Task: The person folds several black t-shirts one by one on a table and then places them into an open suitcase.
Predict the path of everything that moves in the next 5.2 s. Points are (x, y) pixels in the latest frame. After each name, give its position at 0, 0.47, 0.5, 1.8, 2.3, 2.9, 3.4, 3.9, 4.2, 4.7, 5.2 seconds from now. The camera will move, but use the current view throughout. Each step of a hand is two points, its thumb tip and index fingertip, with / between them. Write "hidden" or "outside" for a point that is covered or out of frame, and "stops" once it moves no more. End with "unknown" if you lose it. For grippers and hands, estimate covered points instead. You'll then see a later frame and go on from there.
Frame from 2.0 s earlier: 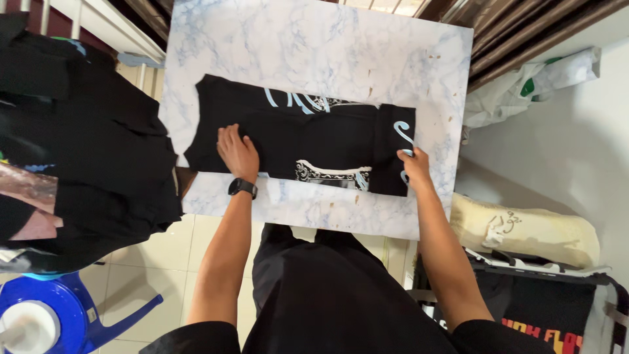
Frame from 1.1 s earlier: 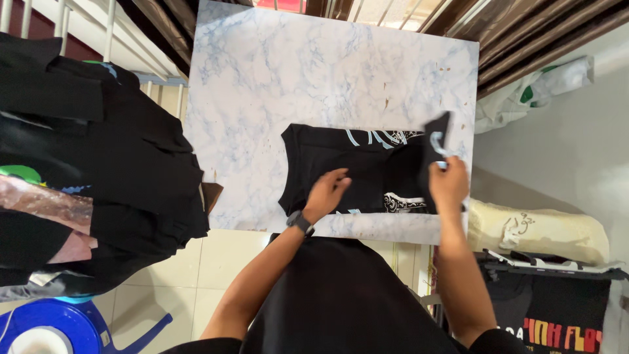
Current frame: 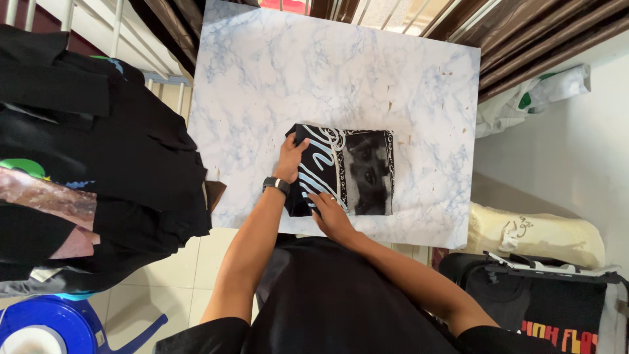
left hand: (308, 139)/(307, 133) (307, 134)/(305, 130) (306, 134)/(304, 129) (327, 161)/(319, 143) (331, 156)/(332, 136) (326, 155)/(328, 136) (304, 137)/(296, 119) (334, 182)/(335, 164) (326, 175)/(321, 156) (328, 179)/(327, 163) (344, 195)/(346, 175)
right hand: (315, 213)/(309, 195) (301, 213)/(297, 194) (299, 215)/(295, 196) (369, 174)/(378, 160) (339, 162)/(342, 143) (339, 159)/(346, 141) (366, 154)/(378, 141) (342, 179)/(348, 160) (375, 182)/(382, 166) stops

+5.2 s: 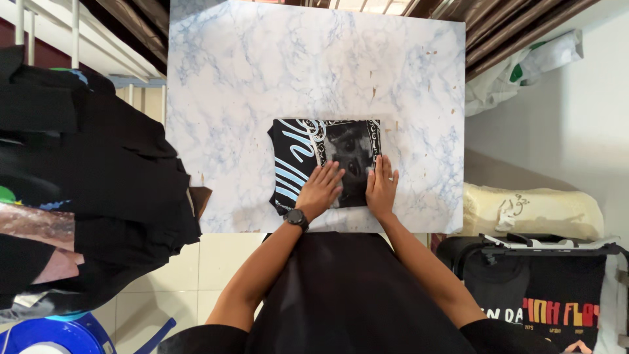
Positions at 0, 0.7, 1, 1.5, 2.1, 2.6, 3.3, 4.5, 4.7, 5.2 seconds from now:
left hand: (340, 189)/(342, 168) (286, 178)/(283, 158) (284, 179)/(283, 160) (292, 175)/(294, 154) (311, 143)/(303, 124) (319, 142)/(317, 121) (322, 147)/(321, 128) (305, 157)/(302, 136) (305, 148)/(299, 128) (323, 162)/(318, 161)
right hand: (371, 173)/(380, 158) (296, 176)/(305, 156) (292, 181)/(294, 162) (350, 151)/(364, 136) (363, 136)/(372, 121) (339, 144)/(340, 124) (339, 144)/(341, 127) (354, 168)/(361, 149) (352, 156)/(361, 139) (340, 153)/(331, 138)

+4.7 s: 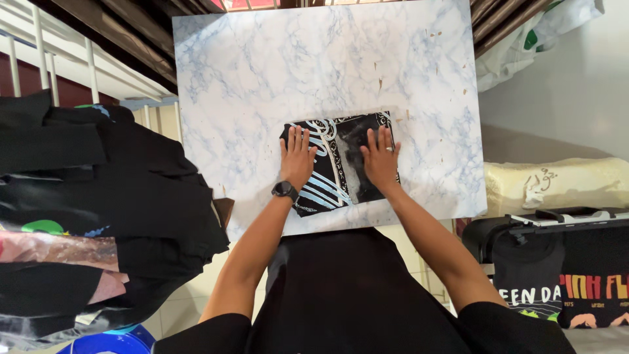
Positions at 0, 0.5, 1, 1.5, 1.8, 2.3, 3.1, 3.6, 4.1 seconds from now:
black t-shirt with light blue script print: (341, 162) (341, 162) (341, 162) (342, 163) (337, 140) (317, 126) (315, 128) (314, 161) (315, 162)
left hand: (315, 148)/(306, 129) (333, 160)/(329, 160) (308, 141)/(296, 125) (303, 140)/(298, 134) (296, 122)/(289, 110) (262, 171)/(269, 164) (265, 164)/(259, 168) (263, 155)/(254, 160) (255, 153)/(251, 160)
right hand: (362, 149)/(369, 131) (349, 149)/(339, 135) (359, 127)/(358, 122) (375, 120)/(380, 120) (383, 101)/(387, 102) (386, 158)/(381, 159) (364, 162)/(370, 166) (330, 203)/(331, 207) (357, 165)/(355, 155)

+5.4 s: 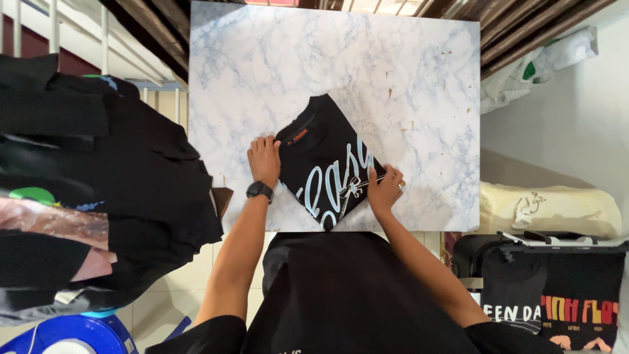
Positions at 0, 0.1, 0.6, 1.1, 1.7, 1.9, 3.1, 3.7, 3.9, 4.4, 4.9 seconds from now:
left hand: (278, 143)/(273, 139) (276, 150)/(271, 147) (322, 165)/(323, 146) (318, 153)/(314, 134) (312, 127)/(301, 110) (329, 138)/(325, 117) (326, 154)/(325, 136) (331, 186)/(334, 167) (326, 184)/(327, 165) (297, 173)/(291, 163) (316, 176)/(312, 167)
right hand: (372, 171)/(385, 165) (373, 169)/(383, 164) (336, 165)/(340, 147) (371, 153)/(387, 141) (366, 141)/(379, 128) (361, 141)/(374, 128) (350, 170)/(358, 152) (336, 185)/(342, 167) (349, 186)/(357, 168) (376, 183)/(392, 172) (369, 184)/(383, 168)

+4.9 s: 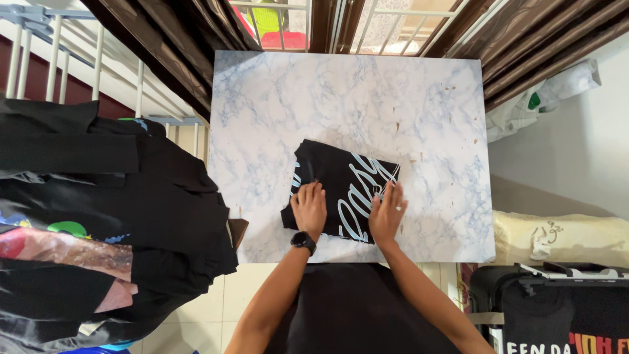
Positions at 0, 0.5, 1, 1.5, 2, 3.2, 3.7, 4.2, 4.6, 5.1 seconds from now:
black t-shirt with light blue script print: (343, 194) (343, 194) (343, 194) (343, 194) (343, 194) (329, 187) stops
left hand: (324, 191)/(319, 183) (325, 185)/(314, 168) (332, 191)/(328, 172) (319, 186)/(305, 169) (310, 186)/(305, 169) (296, 164)/(285, 153) (338, 207)/(334, 187) (327, 190)/(318, 172) (316, 178)/(310, 161) (310, 148)/(295, 133)
right hand: (375, 198)/(388, 183) (348, 205)/(352, 187) (359, 207)/(364, 187) (366, 204)/(375, 187) (366, 204)/(373, 187) (374, 220)/(381, 219) (341, 209)/(342, 190) (352, 187)/(359, 168) (343, 182)/(345, 163) (343, 147)/(351, 129)

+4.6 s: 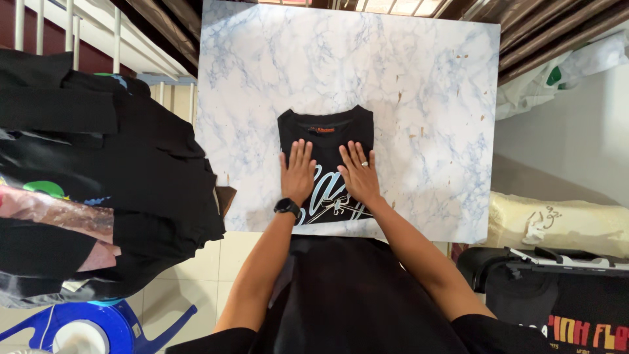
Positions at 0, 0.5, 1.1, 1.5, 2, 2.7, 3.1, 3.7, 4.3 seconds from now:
left hand: (314, 162)/(309, 143) (309, 129)/(294, 111) (294, 116)/(285, 101) stops
right hand: (341, 167)/(345, 147) (345, 130)/(354, 110) (353, 112)/(362, 96) (317, 136)/(334, 118) (342, 122)/(354, 103) (343, 96)/(350, 79) (351, 87)/(364, 70) (326, 158)/(335, 139) (336, 158)/(339, 143)

